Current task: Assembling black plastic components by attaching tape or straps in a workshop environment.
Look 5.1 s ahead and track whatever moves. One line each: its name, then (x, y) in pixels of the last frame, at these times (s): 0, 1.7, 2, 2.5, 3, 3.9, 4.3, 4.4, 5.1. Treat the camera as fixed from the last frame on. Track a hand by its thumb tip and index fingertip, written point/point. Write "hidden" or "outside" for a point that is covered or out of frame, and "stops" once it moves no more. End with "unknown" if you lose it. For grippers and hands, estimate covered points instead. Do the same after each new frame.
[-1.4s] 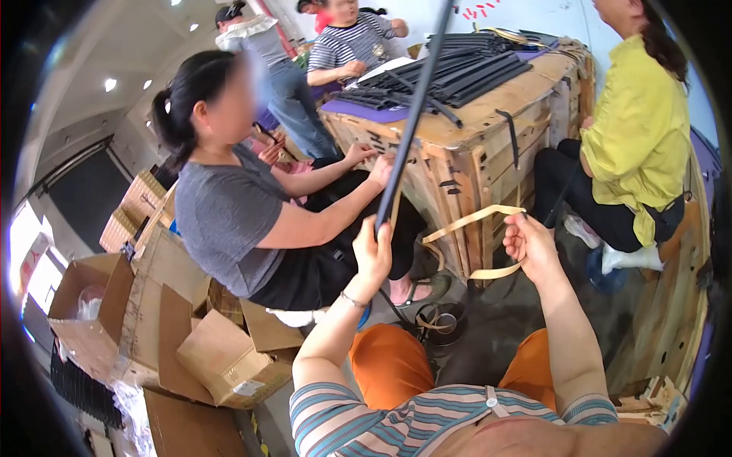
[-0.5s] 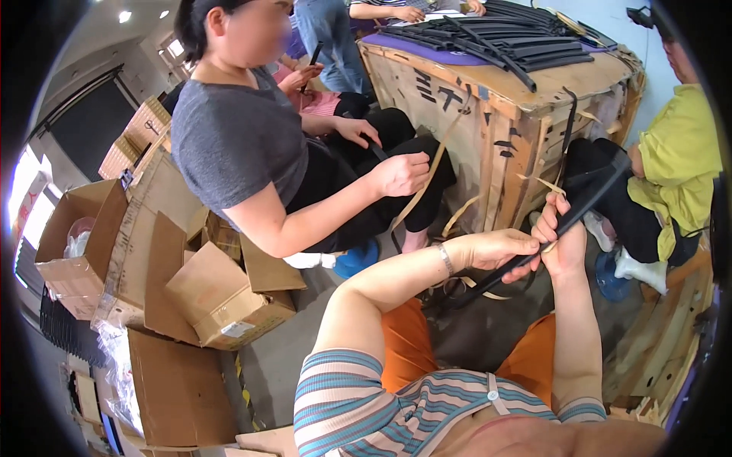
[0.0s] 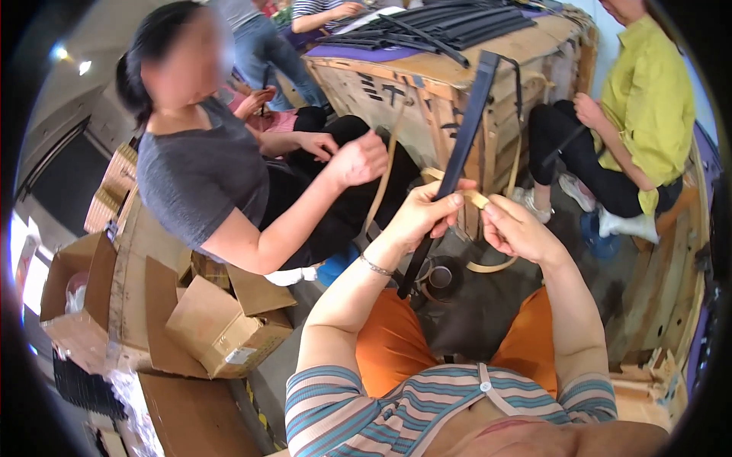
long black plastic bar: (447, 192) (455, 202) (455, 200) (457, 201) (461, 195) (442, 189) (429, 177) (426, 175) (430, 183)
black tape strip with tan paper backing: (480, 201) (502, 195) (499, 195) (499, 193) (500, 187) (506, 185) (504, 185) (503, 186) (502, 180)
left hand: (461, 197)/(471, 185) (454, 191)/(457, 219) (453, 188)/(455, 217) (454, 189)/(458, 218) (460, 185)/(457, 212) (439, 171)/(452, 193) (430, 176)/(441, 175) (423, 170)/(438, 177) (427, 168)/(441, 190)
right hand: (488, 205)/(490, 223) (498, 178)/(495, 188) (495, 177)/(493, 187) (496, 175)/(493, 183) stops

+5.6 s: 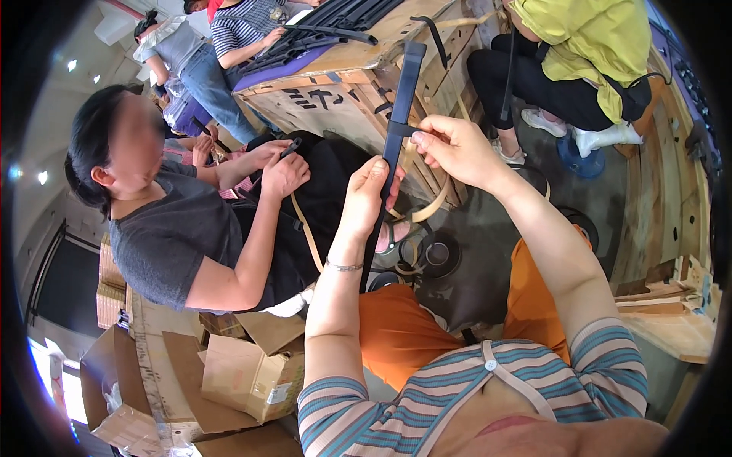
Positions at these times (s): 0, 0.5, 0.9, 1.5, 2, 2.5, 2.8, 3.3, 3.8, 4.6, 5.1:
long black plastic bar: (387, 169) (412, 173) (422, 159) (435, 160) (409, 132) (401, 138) (414, 139) (417, 140) (420, 138) (420, 141) (424, 145)
black tape strip with tan paper backing: (426, 139) (454, 128) (452, 114) (462, 115) (456, 132) (448, 142) (444, 140) (442, 144) stops
left hand: (382, 158)/(401, 175) (398, 166)/(415, 190) (409, 147)/(424, 173) (416, 140)/(446, 168) (405, 160)/(424, 177) (395, 160)/(414, 175) (407, 163)/(422, 179) (409, 166)/(423, 181) (412, 166)/(423, 182) (413, 169)/(423, 186) (416, 160)/(431, 182)
right hand: (415, 139)/(416, 141) (440, 125)/(440, 133) (429, 107)/(413, 110) (448, 110)/(424, 111) (458, 121)/(459, 143) (450, 130)/(459, 146) (440, 133)/(437, 142) (432, 139)/(438, 148) (432, 142)/(437, 147) (429, 145)/(440, 153) (429, 136)/(432, 141)

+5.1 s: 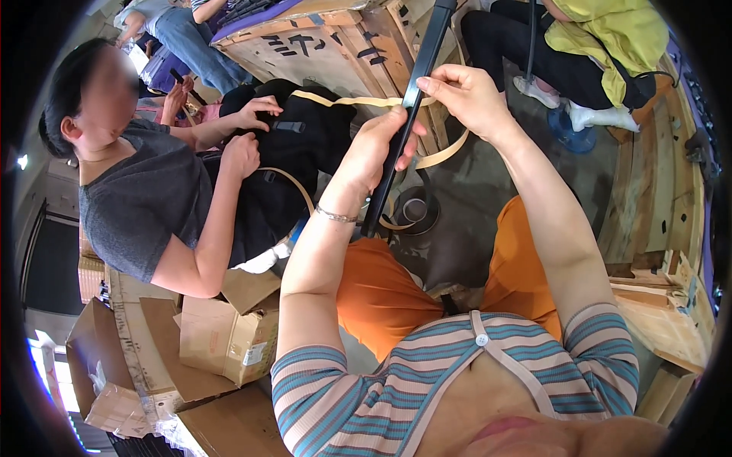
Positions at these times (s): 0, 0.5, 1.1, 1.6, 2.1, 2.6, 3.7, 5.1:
long black plastic bar: (414, 91) (402, 78) (359, 73) (352, 89) (337, 89) (370, 94) (411, 94) (403, 29)
black tape strip with tan paper backing: (435, 96) (436, 97) (441, 96) (441, 103) (440, 106) (419, 103) (433, 100) (431, 125)
left hand: (404, 106)/(419, 132) (383, 116)/(400, 123) (347, 111)/(372, 118) (344, 110)/(361, 110) (317, 111)/(356, 119) (348, 110)/(383, 126) (392, 122)/(414, 142) (374, 116)/(392, 139)
right hand: (420, 83)/(423, 89) (428, 88)/(426, 94) (433, 88)/(430, 95) (433, 98)/(432, 102) (429, 101)/(432, 107) (411, 103)/(404, 103) (411, 94)/(390, 96) (433, 126)/(459, 126)

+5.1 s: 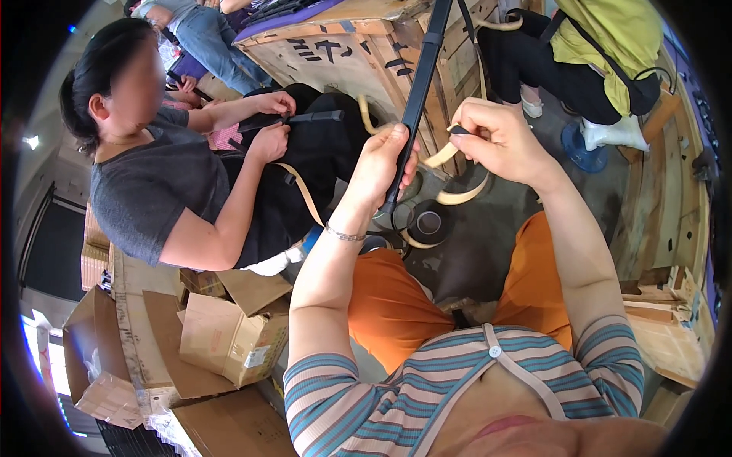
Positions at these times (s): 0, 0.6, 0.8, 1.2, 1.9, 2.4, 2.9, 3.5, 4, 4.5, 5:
long black plastic bar: (432, 41) (433, 36) (437, 43) (460, 36) (462, 40) (468, 40) (467, 38) (461, 37) (457, 36) (421, 24) (406, 41)
left hand: (401, 123)/(417, 147) (413, 128)/(421, 148) (416, 131)/(421, 151) (423, 136)/(429, 156) (409, 126)/(427, 154) (411, 128)/(428, 156) (405, 120)/(432, 154) unknown
right hand: (458, 136)/(483, 138) (448, 134)/(461, 148) (467, 123)/(482, 139) (442, 132)/(445, 144) (439, 138)/(446, 149) (436, 137)/(442, 149) (440, 129)/(444, 145) (441, 130)/(444, 143) (441, 131)/(449, 142) (446, 128)/(450, 142) (440, 123)/(448, 137)

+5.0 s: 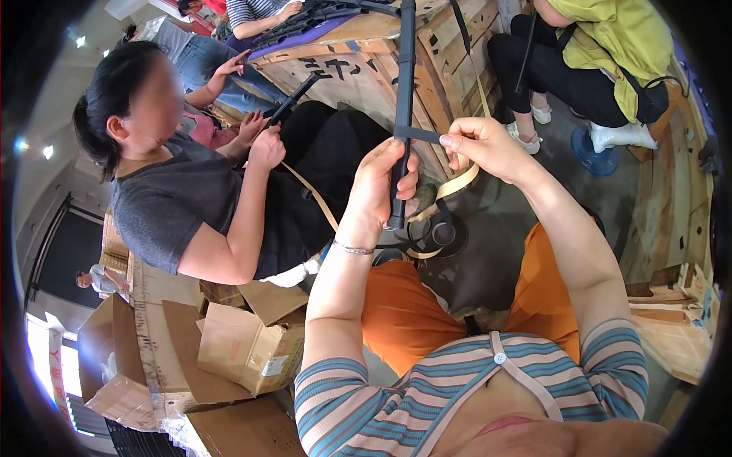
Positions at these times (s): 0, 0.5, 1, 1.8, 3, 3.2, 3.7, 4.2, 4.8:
long black plastic bar: (406, 59) (415, 53) (398, 48) (398, 50) (433, 74) (447, 70) (438, 61) (431, 57) (463, 84)
black tape strip with tan paper backing: (452, 144) (459, 150) (461, 145) (461, 155) (450, 163) (443, 159) (436, 150) (427, 143) (479, 139)
left hand: (399, 141)/(412, 144) (412, 149)/(403, 150) (406, 146)/(405, 153) (368, 151)/(386, 166) (402, 146)/(418, 143) (407, 150)/(424, 144) (405, 147)/(422, 137) (408, 142)/(431, 130) (418, 152)/(469, 141)
right hand: (444, 138)/(452, 151) (450, 147)/(464, 156) (453, 144)/(464, 153) (451, 153)/(461, 161) (443, 171)/(445, 166) (432, 162)/(431, 165) (431, 148)/(441, 159) (425, 146)/(423, 154) (475, 86)/(448, 92)

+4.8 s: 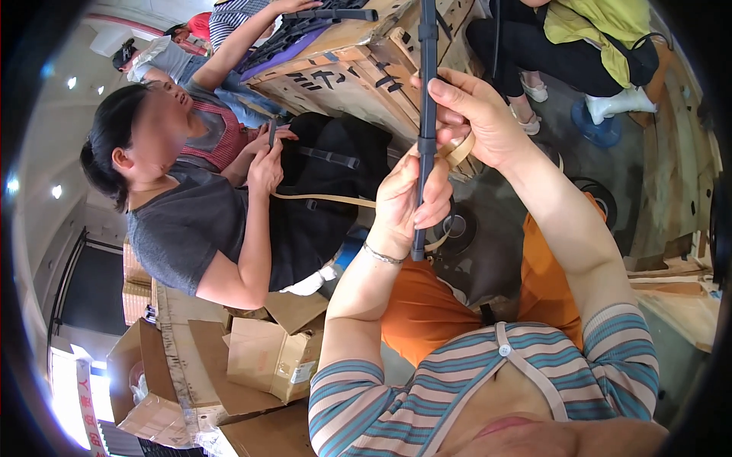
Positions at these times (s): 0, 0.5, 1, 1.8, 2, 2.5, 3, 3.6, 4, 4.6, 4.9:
long black plastic bar: (429, 78) (436, 69) (437, 63) (279, 28) (322, 11) stops
long black plastic bar: hidden hidden hidden hidden hidden outside outside (435, 136) (443, 143) (409, 136) (411, 139)
black tape strip with tan paper backing: (457, 128) (471, 125) (461, 113) (459, 109) (490, 96) (483, 102) (495, 96) (488, 106) (467, 111) (463, 99) (466, 99)
left hand: (400, 150)/(449, 131) (459, 151)/(458, 158) (449, 149)/(450, 163) (310, 13)/(314, 19) outside outside (300, 3)/(305, 20) (356, 244)/(349, 240) (428, 164)/(430, 172) (413, 136)/(413, 152) (414, 137)/(413, 153)
right hand: (444, 76)/(421, 88) (429, 101)/(429, 92) (431, 110)/(439, 109) (448, 106)/(454, 104) (465, 100)/(469, 100) (462, 105)/(465, 105) (477, 91)/(480, 97) (457, 72)/(457, 81) (448, 93)/(444, 97) (456, 97)/(451, 105) (458, 98)/(456, 108)

